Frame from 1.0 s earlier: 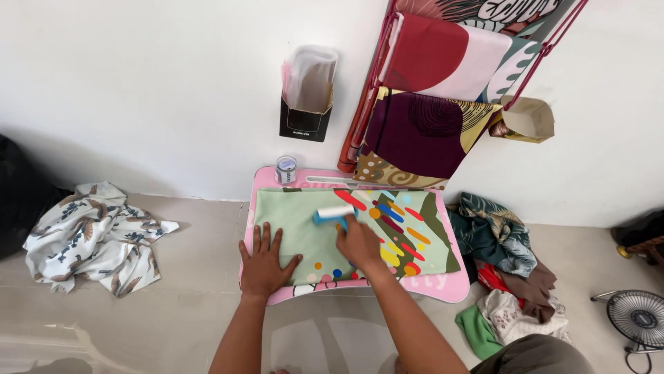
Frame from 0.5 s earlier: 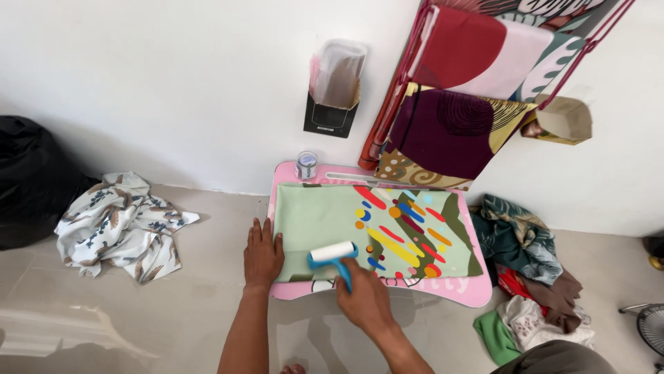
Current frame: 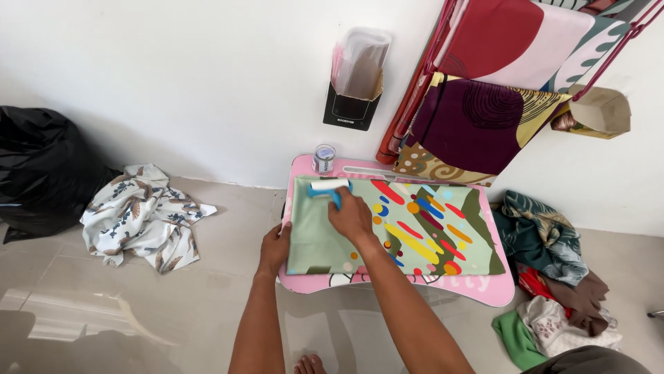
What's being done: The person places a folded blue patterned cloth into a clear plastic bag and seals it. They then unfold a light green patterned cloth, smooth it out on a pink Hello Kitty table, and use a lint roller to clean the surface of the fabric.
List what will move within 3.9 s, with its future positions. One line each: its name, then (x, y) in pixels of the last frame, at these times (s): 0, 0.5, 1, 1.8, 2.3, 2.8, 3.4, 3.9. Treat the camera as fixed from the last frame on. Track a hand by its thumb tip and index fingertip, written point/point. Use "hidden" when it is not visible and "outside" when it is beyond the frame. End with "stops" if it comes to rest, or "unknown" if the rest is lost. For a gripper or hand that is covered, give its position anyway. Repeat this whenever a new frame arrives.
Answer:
blue-handled lint roller: (331, 189) (306, 213) (324, 218) (459, 235) (353, 208) (475, 202) (315, 196) (491, 221)
left hand: (291, 219)/(284, 221) (271, 212)/(279, 222) (290, 217)/(284, 222) (300, 212)/(285, 220) (301, 210)/(290, 218) (299, 211)/(289, 218) stops
right hand: (331, 207)/(334, 196) (308, 234)/(310, 221) (347, 228)/(338, 213) (484, 236)/(471, 227) (378, 202)/(364, 198) (500, 203)/(488, 193) (342, 196)/(330, 189) (518, 223)/(505, 210)

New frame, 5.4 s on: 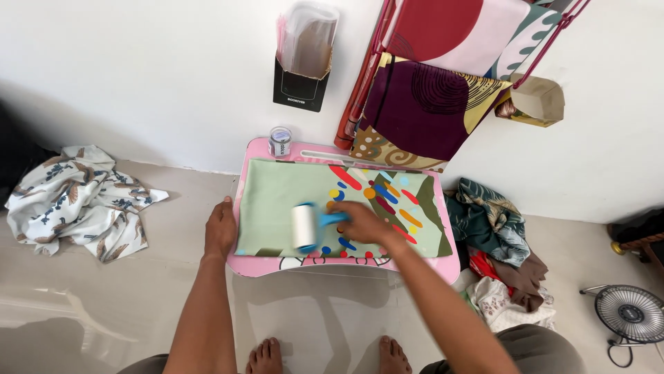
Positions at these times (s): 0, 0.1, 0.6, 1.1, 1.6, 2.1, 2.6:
blue-handled lint roller: (312, 224) (271, 233) (388, 232) (448, 244) (578, 115) (540, 110) (558, 115)
left hand: (226, 196)/(226, 204) (218, 196)/(223, 203) (256, 213)/(223, 204) (254, 209)/(228, 181) (267, 227)/(261, 186) (262, 226)/(252, 187) (284, 268)/(284, 219)
right hand: (341, 224)/(329, 217) (303, 231)/(290, 223) (416, 233)/(399, 221) (473, 254)/(464, 247) (576, 154)/(581, 142) (537, 134)/(546, 128) (495, 159)/(514, 139)

